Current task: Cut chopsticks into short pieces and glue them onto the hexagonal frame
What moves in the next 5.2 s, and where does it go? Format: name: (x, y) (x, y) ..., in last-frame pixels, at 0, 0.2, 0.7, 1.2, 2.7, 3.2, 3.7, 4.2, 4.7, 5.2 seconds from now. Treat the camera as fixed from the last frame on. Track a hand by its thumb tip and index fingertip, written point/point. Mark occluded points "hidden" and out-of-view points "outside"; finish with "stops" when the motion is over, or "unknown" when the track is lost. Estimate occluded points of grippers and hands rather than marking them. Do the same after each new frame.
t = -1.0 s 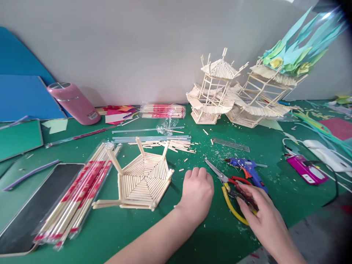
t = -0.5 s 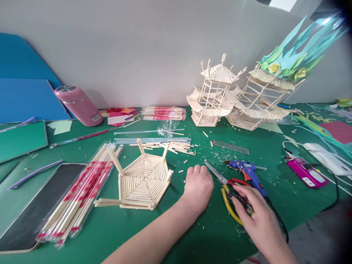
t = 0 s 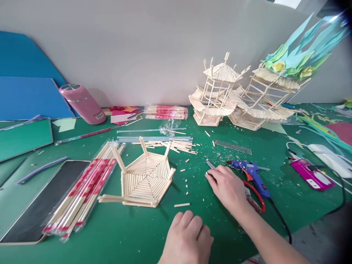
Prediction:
red and yellow handled scissors: (242, 192) (242, 192) (242, 192) (242, 192) (216, 211) (213, 207) (207, 198) (214, 206) (225, 211) (219, 215)
tiny chopstick piece: hidden hidden hidden (207, 236) (209, 212) (202, 204) (210, 204) (210, 193) (216, 196) (213, 191)
left hand: (205, 229)/(204, 240) (205, 234)/(208, 244) (212, 238)/(206, 256) (209, 234)/(204, 243) (209, 210)/(212, 214) (203, 202)/(205, 208) (205, 205)/(209, 210) (207, 195)/(212, 197) (213, 199)/(218, 203) (212, 193)/(213, 195)
right hand: (209, 175)/(208, 176) (208, 176)/(207, 180) (212, 242)/(217, 255) (231, 220)/(226, 212) (218, 226)/(221, 199) (208, 221)/(212, 198) (198, 213)/(204, 194) (212, 208)/(206, 201) (234, 210)/(228, 199) (221, 206)/(215, 198)

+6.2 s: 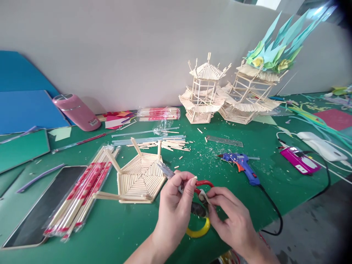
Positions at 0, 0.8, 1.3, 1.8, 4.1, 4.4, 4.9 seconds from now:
red and yellow handled scissors: (197, 201) (212, 183) (220, 195) (221, 218) (226, 229) stops
tiny chopstick piece: (195, 178) (207, 185) (187, 188) (184, 190) (189, 196) (188, 198) (187, 199)
left hand: (195, 179)/(197, 183) (202, 186)/(205, 188) (187, 187)/(189, 196) (185, 191)/(186, 194) (191, 196)/(191, 203) (191, 199)/(191, 207) (190, 200)/(192, 205)
right hand: (212, 205)/(207, 205) (209, 193)/(209, 177) (215, 209)/(216, 188) (227, 240)/(222, 201) (229, 251)/(225, 212) (229, 252)/(226, 212) (232, 254)/(226, 214)

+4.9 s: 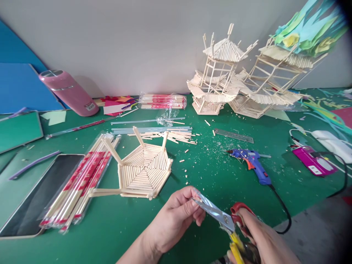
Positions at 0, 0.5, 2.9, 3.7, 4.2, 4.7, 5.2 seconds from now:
red and yellow handled scissors: (232, 230) (230, 228) (228, 233) (231, 229) (234, 230) (234, 231) (233, 220)
tiny chopstick piece: (197, 199) (197, 197) (197, 203) (206, 202) (200, 201) stops
left hand: (200, 201)/(202, 206) (200, 200)/(200, 205) (203, 204)/(201, 208) (207, 205)/(207, 212) (203, 204)/(202, 209) (204, 204)/(202, 208) (203, 200)/(200, 209)
right hand: (237, 251)/(232, 212) (233, 248)/(232, 209) (230, 245)/(222, 227) (228, 243)/(227, 229) (238, 249)/(237, 226) (238, 252)/(232, 221) (229, 231)/(235, 223)

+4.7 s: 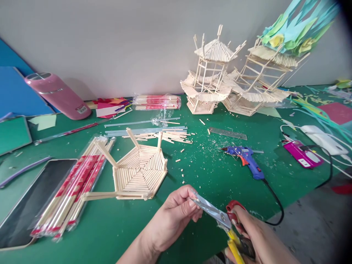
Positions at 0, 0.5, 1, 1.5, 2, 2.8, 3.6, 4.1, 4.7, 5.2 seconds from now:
red and yellow handled scissors: (230, 227) (229, 216) (230, 194) (227, 196) stops
tiny chopstick piece: (196, 199) (197, 197) (195, 196) hidden hidden (185, 185) stops
short chopstick length: hidden hidden hidden (179, 194) (180, 194) (182, 193) (185, 194) (186, 190) (185, 187) (185, 186)
left hand: (199, 202)/(198, 205) (199, 198)/(196, 207) (195, 199)/(195, 205) (180, 203)/(183, 208) (183, 188)/(186, 196) (178, 199)/(180, 189) (175, 200)/(180, 202) (180, 194)/(183, 198) (179, 190)/(184, 191) (180, 189)/(184, 191)
right hand: (235, 246)/(228, 217) (226, 227)/(231, 219) (225, 202)/(233, 202) (225, 203)/(232, 200) (227, 204)/(230, 194) (224, 205)/(231, 198) (224, 207)/(232, 202) (224, 206)/(231, 201) (227, 205)/(232, 200) (227, 204)/(231, 198)

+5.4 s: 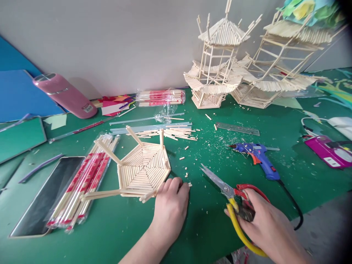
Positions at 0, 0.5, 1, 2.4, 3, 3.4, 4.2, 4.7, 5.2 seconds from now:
red and yellow handled scissors: (234, 197) (233, 197) (233, 197) (233, 197) (232, 197) (234, 196) (235, 211) (237, 221) (236, 224)
short chopstick length: (190, 185) (190, 184) (190, 184) (189, 184) (188, 185) (200, 195) (201, 192) (202, 197) (203, 195)
left hand: (185, 188)/(189, 189) (188, 188)/(189, 190) (188, 188)/(188, 191) (188, 187)/(189, 190) (185, 189)/(188, 190) (196, 195)/(199, 200) (202, 195)/(204, 196) (202, 200)/(207, 199) (206, 199)/(210, 204)

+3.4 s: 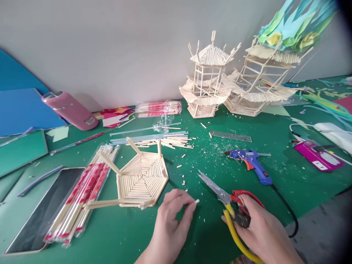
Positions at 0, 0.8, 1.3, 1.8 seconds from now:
red and yellow handled scissors: (230, 203) (232, 218) (234, 228) (234, 232)
left hand: (193, 202)/(195, 207) (197, 201)/(199, 202) (198, 205)/(201, 205) (201, 205)/(205, 210)

